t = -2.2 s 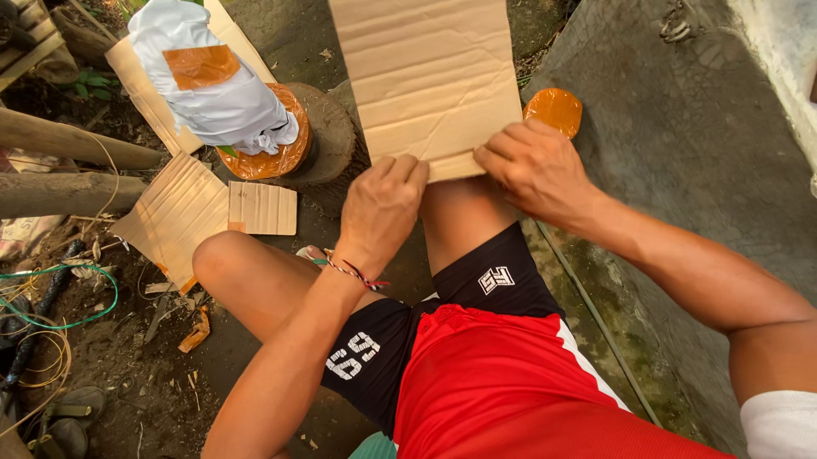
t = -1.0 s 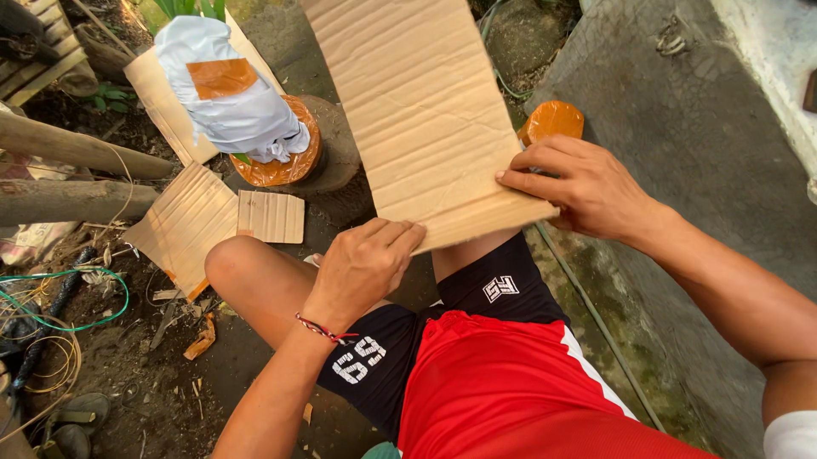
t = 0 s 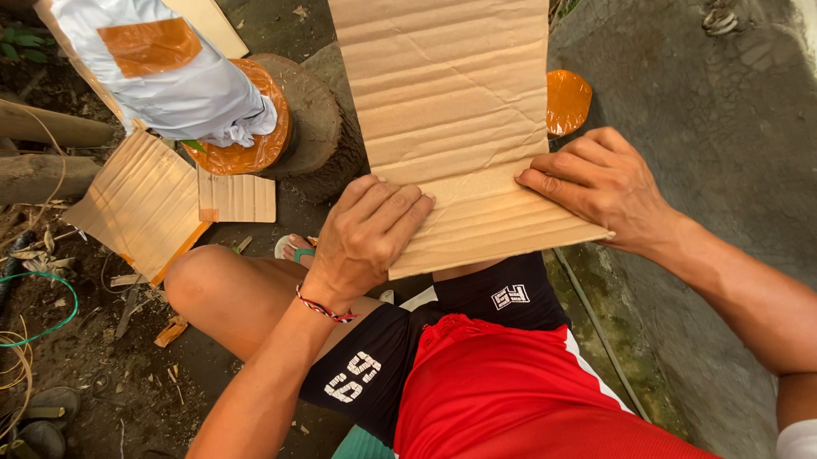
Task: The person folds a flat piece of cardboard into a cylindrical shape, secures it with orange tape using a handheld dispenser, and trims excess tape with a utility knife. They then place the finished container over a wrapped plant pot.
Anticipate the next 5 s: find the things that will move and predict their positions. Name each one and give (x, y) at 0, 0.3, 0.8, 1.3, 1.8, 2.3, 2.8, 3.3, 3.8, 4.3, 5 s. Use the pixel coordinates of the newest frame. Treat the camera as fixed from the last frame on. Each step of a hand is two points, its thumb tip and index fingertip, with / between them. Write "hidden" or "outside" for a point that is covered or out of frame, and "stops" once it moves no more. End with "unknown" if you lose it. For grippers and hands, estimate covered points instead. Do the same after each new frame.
large corrugated cardboard sheet: (447, 102) (446, 90) (447, 122) (448, 316) (466, 365) (370, 188) (408, 40) (416, 70) (427, 65) (422, 49) (419, 33)
left hand: (408, 222)/(423, 199) (401, 260)/(424, 223) (402, 300)/(344, 230) (351, 434)/(277, 448) (326, 325)/(254, 343) (230, 248)/(257, 249) (339, 216)/(333, 207) (437, 242)/(418, 212) (454, 221)/(428, 195) (464, 204)/(436, 179) (438, 167)/(417, 123)
right hand: (550, 199)/(521, 173) (561, 226)/(515, 196) (500, 272)/(473, 233) outside (687, 406)/(544, 320) (498, 335)/(673, 367) (461, 241)/(484, 245) (471, 208)/(490, 201) (507, 156)/(517, 158) (507, 143)/(530, 142) (511, 77)/(512, 91)

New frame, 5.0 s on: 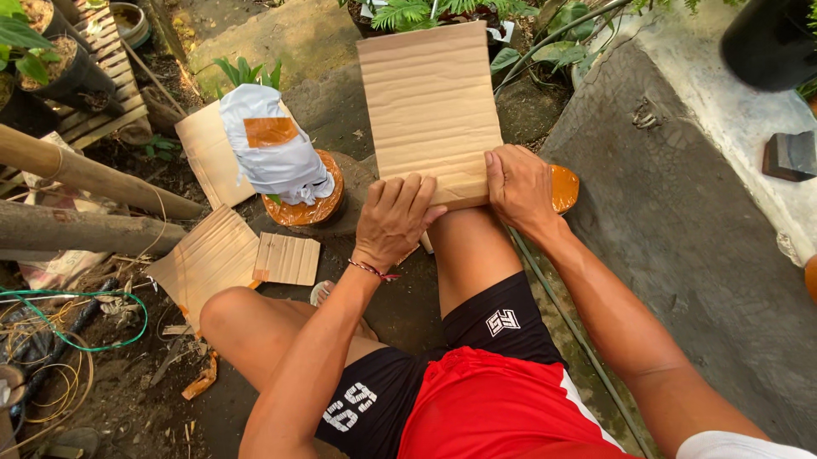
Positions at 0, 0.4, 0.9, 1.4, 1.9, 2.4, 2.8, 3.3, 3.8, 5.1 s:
large corrugated cardboard sheet: (431, 128) (426, 127) (435, 164) (436, 155) (449, 208) (455, 173) (439, 194) (411, 203) (326, 174) (107, 60)
left hand: (443, 209)/(429, 178) (448, 205)/(418, 179) (442, 236)/(425, 209) (436, 219)/(421, 187) (446, 253)/(426, 226) (412, 140)/(403, 153) (418, 159)/(407, 169) (379, 179)/(335, 186) (237, 218)/(205, 191) (129, 90)/(70, 46)
right hand: (488, 151)/(493, 163) (482, 146)/(489, 155) (489, 187)/(501, 202) (473, 159)/(494, 167) (490, 205)/(510, 207) (458, 111)/(471, 115) (453, 217)/(463, 172) (425, 232)/(441, 177) (382, 159)/(375, 143) outside

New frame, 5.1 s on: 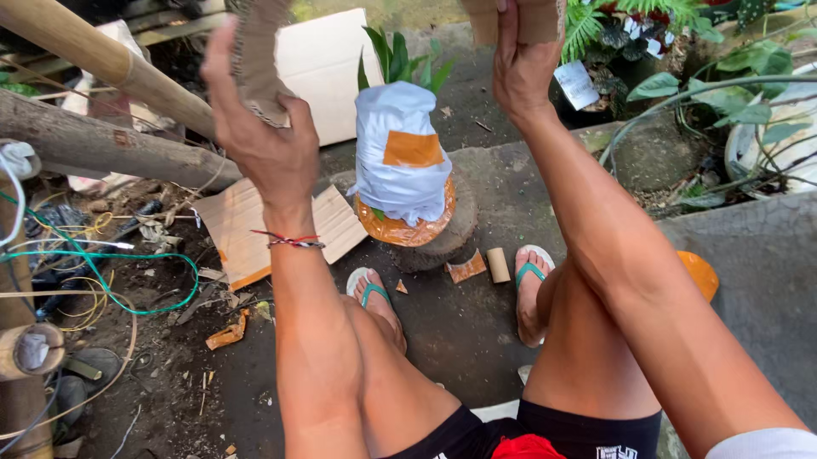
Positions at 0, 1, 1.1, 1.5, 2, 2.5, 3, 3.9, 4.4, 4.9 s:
large corrugated cardboard sheet: (262, 45) (397, 175) (398, 183) (395, 194) (397, 199) (398, 203) (386, 193) (388, 193) (378, 202) (361, 200)
left hand: (279, 93)/(230, 32) (354, 244)/(321, 193) (358, 246)/(332, 205) (373, 237)/(361, 221) (389, 228)/(379, 218) (399, 224)/(387, 214) (387, 228)/(361, 223) (373, 228)/(347, 223) (346, 213)/(341, 210) (324, 204)/(318, 183)
right hand: outside (457, 180)/(478, 100) (457, 198)/(481, 101) (475, 221)/(444, 171) (440, 232)/(440, 190) (422, 222)/(438, 183) (432, 218)/(439, 185) (443, 218)/(449, 183) (422, 214)/(437, 186) (417, 209)/(431, 188)

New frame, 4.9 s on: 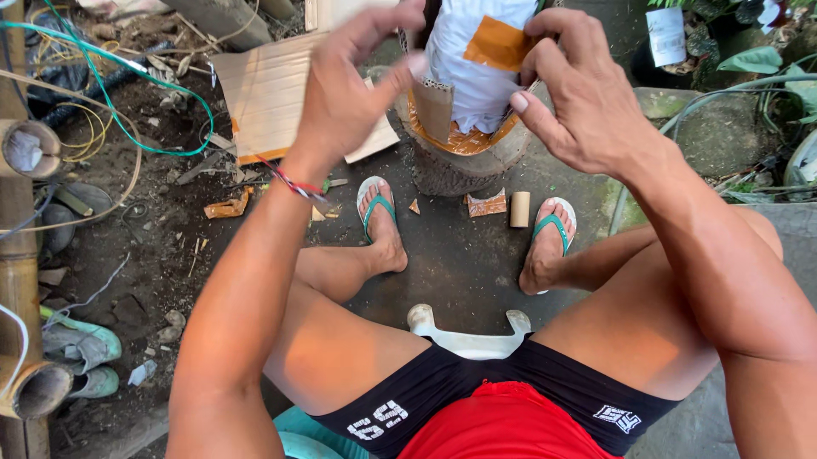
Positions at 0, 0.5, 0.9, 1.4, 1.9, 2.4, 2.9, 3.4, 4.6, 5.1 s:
large corrugated cardboard sheet: (453, 70) (467, 25) (477, 27) (481, 19) (507, 59) (490, 56) (488, 55) (484, 51) (492, 49) (491, 49)
small cardboard piece: (373, 136) (373, 136) (373, 136) (355, 99) (439, 180) (483, 136) (486, 130) (491, 128) stops
left hand: (412, 60)/(409, 32) (367, 145)/(369, 103) (368, 140)/(366, 134) (384, 127)/(390, 108) (380, 190)/(406, 147) (446, 139)/(468, 97) (448, 127)/(451, 87) (451, 125)/(450, 89) (462, 122)/(451, 88) (461, 122)/(455, 86)
right hand: (515, 102)/(537, 81) (515, 97)/(534, 67) (523, 104)/(528, 66) (532, 105)/(530, 61) (554, 109)/(537, 48) (570, 118)/(538, 36) (545, 139)/(545, 25) (546, 135)/(539, 27) (552, 130)/(540, 31) (540, 133)/(534, 47)

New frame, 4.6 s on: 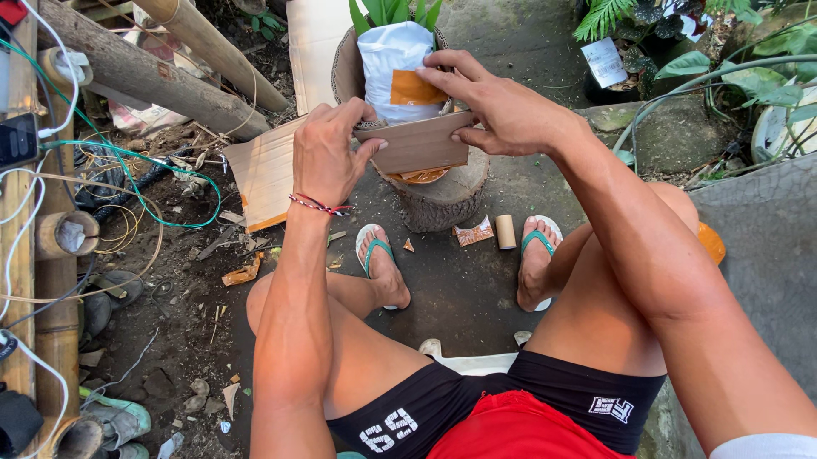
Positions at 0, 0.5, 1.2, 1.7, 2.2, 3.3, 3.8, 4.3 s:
large corrugated cardboard sheet: (389, 87) (390, 87) (403, 55) outside outside (631, 302) (692, 286) (399, 225)
small cardboard piece: (415, 143) (415, 143) (415, 143) (506, 180) (768, 340) (607, 398) (654, 406) (496, 330)
left hand: (385, 143)/(366, 118) (384, 144)/(369, 117) (380, 148)/(366, 120) (455, 166)/(461, 129) unknown
right hand: (458, 137)/(416, 68) (449, 141)/(420, 80) (465, 137)/(439, 86) (494, 201)/(500, 118) outside (731, 399)/(722, 358) (798, 393)/(804, 371) (565, 259)/(568, 255)

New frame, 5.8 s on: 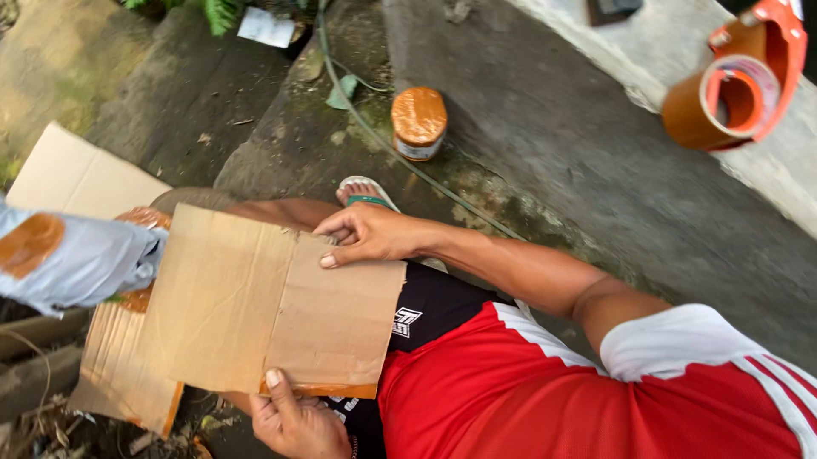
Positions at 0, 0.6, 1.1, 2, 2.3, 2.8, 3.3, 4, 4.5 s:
large corrugated cardboard sheet: (223, 300) (218, 298) (216, 263) (213, 282) (217, 270) (214, 264) (214, 265) (214, 265) (209, 273)
small cardboard piece: (338, 316) (334, 330) (327, 293) (345, 307) (349, 303) stops
orange tape dispenser: (738, 87) (738, 87) (634, 56) (296, 320) (285, 313) (300, 317) (306, 311) (297, 311) (296, 314)
left hand: (272, 376)/(278, 360) (731, 234)/(709, 138) (695, 107)/(683, 94) (302, 371)/(278, 332) (278, 359)/(264, 319) (279, 362)/(272, 322) (292, 359)/(275, 322) (294, 354)/(263, 309) (291, 356)/(260, 319)
right hand: (327, 263)/(311, 253) (315, 274)/(307, 254) (311, 242)/(299, 229) (317, 273)/(300, 249) (321, 259)/(315, 243) (322, 247)/(307, 227) (329, 242)/(313, 254) (316, 209)/(314, 207) (302, 228)/(301, 215)

